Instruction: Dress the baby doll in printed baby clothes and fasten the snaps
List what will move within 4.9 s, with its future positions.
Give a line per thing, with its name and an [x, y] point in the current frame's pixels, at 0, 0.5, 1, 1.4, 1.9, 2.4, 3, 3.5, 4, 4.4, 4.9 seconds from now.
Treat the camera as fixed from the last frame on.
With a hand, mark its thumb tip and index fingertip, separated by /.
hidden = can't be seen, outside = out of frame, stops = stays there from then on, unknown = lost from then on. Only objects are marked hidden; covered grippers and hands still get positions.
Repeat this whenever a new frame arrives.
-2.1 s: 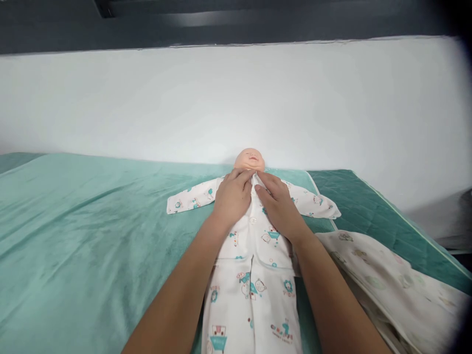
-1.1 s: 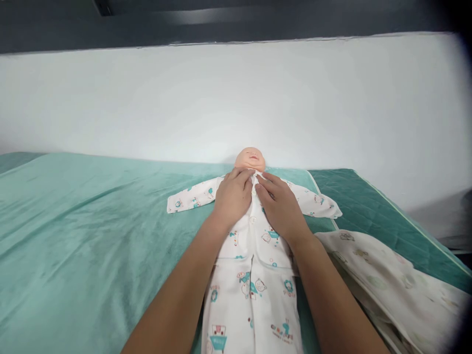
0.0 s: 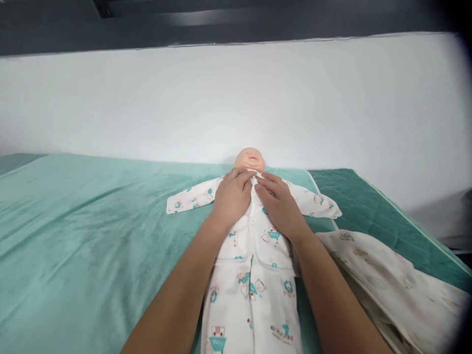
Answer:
left hand: [248, 179]/[258, 173] [248, 179]/[258, 172] [248, 180]/[260, 174] [250, 181]/[263, 178] [247, 180]/[257, 179] [250, 190]/[258, 189] [250, 198]/[253, 199] stops
right hand: [259, 185]/[252, 179] [259, 186]/[255, 179] [260, 185]/[259, 177] [260, 186]/[261, 169] [260, 185]/[257, 178] [274, 182]/[270, 182] [258, 190]/[257, 195] [260, 194]/[258, 199] [257, 194]/[256, 200] stops

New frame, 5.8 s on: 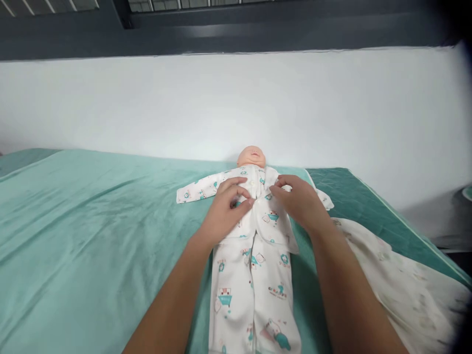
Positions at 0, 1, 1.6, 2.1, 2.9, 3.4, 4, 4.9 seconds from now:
white teal-print baby jacket: [258, 205] [255, 203] [255, 202] [255, 203] [257, 203] [278, 184] [213, 203] [212, 201]
left hand: [252, 200]/[253, 202] [255, 207]/[255, 210] [255, 206]/[256, 210] [256, 205]/[256, 210] [253, 203]/[253, 202] [216, 190]/[214, 188] [204, 183]/[208, 174] [207, 185]/[208, 175]
right hand: [275, 188]/[275, 191] [261, 206]/[260, 206] [261, 205]/[260, 206] [261, 205]/[260, 206] [271, 198]/[270, 200] [281, 192]/[283, 189] [289, 194]/[285, 182] [278, 173]/[272, 169]

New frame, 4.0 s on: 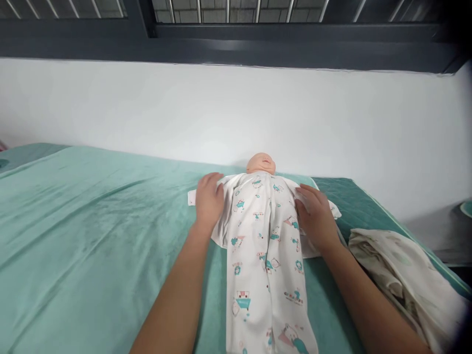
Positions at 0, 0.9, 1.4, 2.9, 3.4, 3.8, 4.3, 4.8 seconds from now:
baby doll: [264, 222] [264, 222] [262, 220] [275, 219] [269, 217] [262, 217] [263, 215] [256, 217]
white teal-print baby jacket: [226, 206] [224, 202] [221, 212] [228, 214] [228, 213] [305, 217] [313, 215] [309, 219]
left hand: [217, 187]/[222, 177] [218, 188]/[219, 178] [230, 191]/[228, 179] [208, 193]/[209, 182] [218, 192]/[222, 177] [211, 190]/[213, 179] [271, 177]/[278, 174] [293, 196]/[293, 194]
right hand: [300, 201]/[296, 189] [290, 180]/[284, 176] [231, 188]/[230, 186] [245, 177]/[241, 171] [260, 172]/[255, 170] [293, 192]/[292, 184] [301, 189]/[298, 189] [304, 189]/[301, 192]

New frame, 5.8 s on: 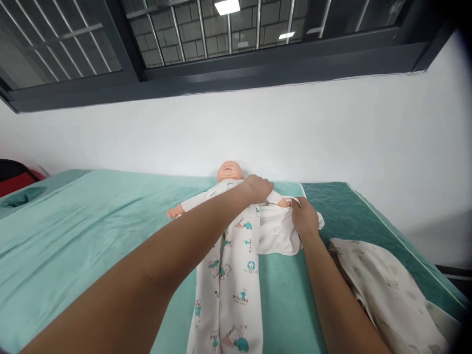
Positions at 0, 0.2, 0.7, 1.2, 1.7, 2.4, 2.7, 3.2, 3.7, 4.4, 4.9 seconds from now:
white teal-print baby jacket: [279, 228] [275, 226] [277, 230] [277, 238] stops
white teal-print baby pants: [229, 273] [229, 273] [229, 273] [221, 257] [223, 261] [220, 292] [222, 299] [225, 297] [229, 290] [227, 288] [230, 282]
left hand: [265, 198]/[268, 189] [258, 197]/[261, 188] [264, 202]/[266, 192] [223, 198]/[228, 191] [214, 207]/[221, 198] [225, 218]/[227, 201] [221, 217]/[229, 204] [204, 247]/[215, 233] [202, 245]/[204, 224] [205, 238]/[206, 236] [206, 227]/[208, 223]
right hand: [295, 200]/[292, 200] [295, 200]/[292, 198] [304, 201]/[309, 188] [254, 201]/[253, 189] [237, 215]/[240, 193] [240, 223]/[233, 212] [241, 244]/[236, 228] [246, 239]/[259, 222] [255, 235]/[266, 250] [250, 244]/[261, 232] [256, 233]/[260, 225]

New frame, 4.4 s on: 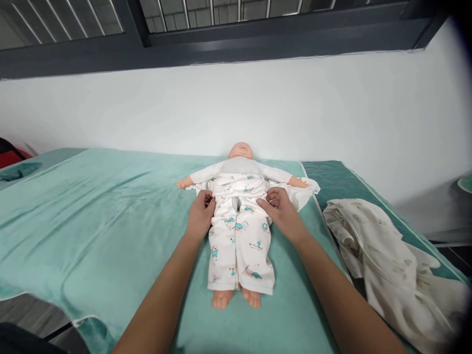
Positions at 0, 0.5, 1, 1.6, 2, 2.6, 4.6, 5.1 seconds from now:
white teal-print baby pants: [240, 234] [244, 230] [247, 232] [245, 234] [245, 234] [244, 223] [244, 231] [247, 237]
left hand: [217, 198]/[216, 198] [216, 191]/[218, 188] [218, 208]/[219, 207] [231, 218]/[227, 191] [230, 215]/[225, 191] [227, 203]/[222, 207] [229, 223]/[220, 210] [226, 245]/[220, 252]
right hand: [259, 200]/[268, 193] [264, 192]/[266, 188] [265, 194]/[267, 195] [267, 201]/[273, 210] [260, 205]/[271, 211] [260, 199]/[265, 197] [263, 236]/[274, 247] [266, 224]/[266, 230]

